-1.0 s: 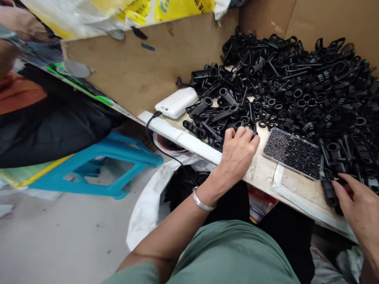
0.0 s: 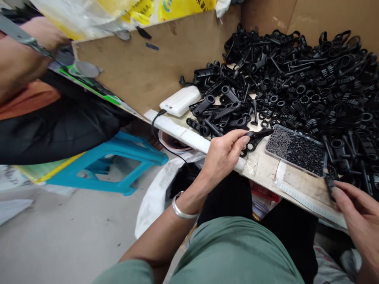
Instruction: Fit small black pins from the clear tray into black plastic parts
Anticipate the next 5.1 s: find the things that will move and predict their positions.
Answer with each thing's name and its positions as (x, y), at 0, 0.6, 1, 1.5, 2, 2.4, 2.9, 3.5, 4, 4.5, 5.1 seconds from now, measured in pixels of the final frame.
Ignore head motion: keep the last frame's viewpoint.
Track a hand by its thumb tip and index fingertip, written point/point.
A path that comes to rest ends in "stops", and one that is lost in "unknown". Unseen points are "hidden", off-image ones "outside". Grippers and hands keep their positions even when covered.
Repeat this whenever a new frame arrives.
black plastic ring-ended arm: (259, 135) (284, 164) (290, 166) (292, 172) (293, 174) (293, 175) (298, 180) (283, 188) (280, 179) stops
left hand: (248, 138)/(250, 137) (274, 158)/(273, 168) (281, 169)/(282, 177) (286, 176)/(281, 191) (285, 180)/(280, 194) (276, 180)/(274, 194) (281, 185)/(280, 200) (271, 182)/(276, 181) (273, 179)/(273, 178) (273, 178)/(273, 180) (313, 155)/(306, 165)

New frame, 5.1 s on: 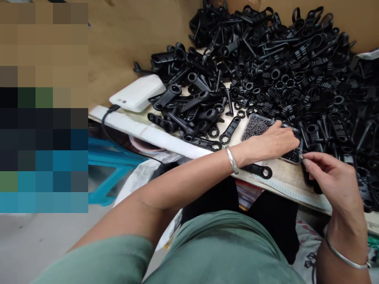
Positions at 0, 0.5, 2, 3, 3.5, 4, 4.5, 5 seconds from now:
black plastic ring-ended arm: (256, 170) (256, 170) hidden hidden hidden (261, 172) (262, 172) (267, 172)
small black pin: (302, 158) (309, 163) (278, 177) (275, 176) stops
left hand: (289, 143)/(283, 154) (283, 140)/(281, 150) (274, 180)/(275, 169) (269, 177)/(276, 171) (269, 177)/(277, 175) (249, 173)/(255, 175) (254, 176)/(258, 172) (260, 170)/(264, 170)
right hand: (304, 160)/(301, 157) (310, 166)/(309, 162) (279, 178)/(277, 174) (278, 182)/(273, 178) (277, 184)/(271, 179) (275, 182)/(274, 183) stops

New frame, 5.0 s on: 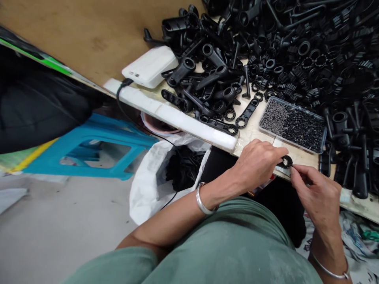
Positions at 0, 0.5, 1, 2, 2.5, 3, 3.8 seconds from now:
black plastic ring-ended arm: (282, 161) (286, 163) (286, 163) (280, 162) (281, 163) (281, 163) (292, 165)
left hand: (277, 158)/(281, 158) (278, 157)/(284, 160) (280, 158)/(282, 162) (275, 164)/(281, 159) (275, 165)/(282, 159) (273, 164)/(282, 161) (287, 172)/(291, 166)
right hand: (294, 170)/(290, 171) (294, 171)/(290, 172) (293, 169)/(290, 171) (285, 169)/(283, 169) (288, 167)/(285, 168) (288, 166)/(288, 174) (293, 168)/(301, 155)

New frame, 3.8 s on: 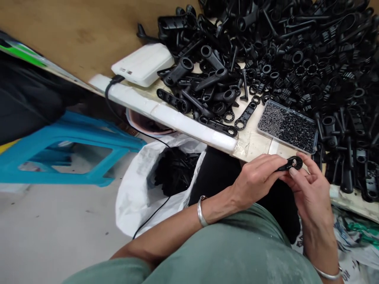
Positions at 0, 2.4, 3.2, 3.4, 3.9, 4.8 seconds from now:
black plastic ring-ended arm: (247, 113) (250, 111) (287, 152) (286, 154) (284, 156) (275, 163)
left hand: (285, 171)/(288, 166) (240, 118)/(245, 120) (270, 161)/(278, 149) (272, 161)/(277, 142) (272, 160)/(277, 150) (264, 158)/(274, 148)

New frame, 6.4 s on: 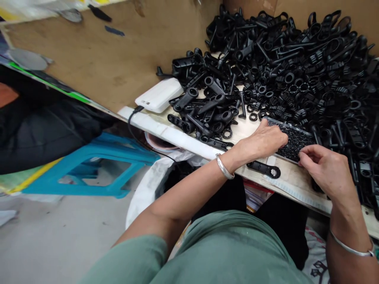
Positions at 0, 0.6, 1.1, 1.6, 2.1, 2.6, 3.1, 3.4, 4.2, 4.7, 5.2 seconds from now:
black plastic ring-ended arm: (264, 169) (264, 169) (264, 169) hidden hidden hidden (265, 173) (265, 170) (268, 175) stops
small black pin: hidden (296, 160) (292, 173) (284, 173) (281, 175) (281, 172) (293, 176) (288, 179) (277, 177) hidden hidden
left hand: (273, 142)/(272, 152) (281, 148)/(282, 150) (284, 168)/(280, 160) (285, 176)/(281, 166) (283, 177)/(279, 170) (279, 176)/(283, 172) (262, 173)/(265, 170) (255, 169)/(258, 172) (258, 177)/(264, 183) (259, 179)/(262, 184) (264, 184)/(269, 181)
right hand: (302, 155)/(299, 156) (297, 162)/(295, 156) (292, 176)/(296, 171) (280, 177)/(285, 175) (281, 177)/(283, 178) (285, 177)/(281, 178) (294, 178)/(295, 179) (292, 181)/(290, 183) (282, 181)/(277, 183) (275, 179)/(275, 180) (276, 177)/(276, 183)

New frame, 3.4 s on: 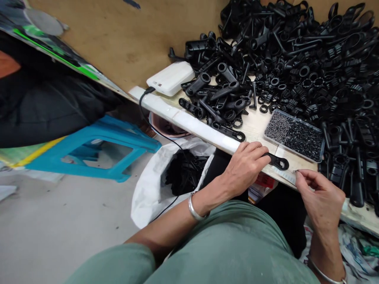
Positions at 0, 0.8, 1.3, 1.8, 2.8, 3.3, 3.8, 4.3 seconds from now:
black plastic ring-ended arm: (275, 161) (278, 165) (277, 165) (276, 165) (275, 168) (280, 164) (285, 167) (281, 167)
small black pin: (296, 171) (285, 168) hidden hidden hidden hidden hidden hidden
left hand: (265, 159)/(266, 163) (267, 167)/(271, 173) (267, 169)/(270, 174) (273, 174)/(277, 172) (268, 166)/(278, 166) (274, 169)/(279, 166) (275, 174)/(284, 171) (273, 174)/(284, 174)
right hand: (300, 173)/(297, 175) (290, 172)/(285, 174) (284, 170)/(282, 172) (285, 168)/(283, 175) (288, 170)/(284, 173) (288, 171)/(298, 157) (284, 170)/(290, 160) (292, 168)/(289, 158)

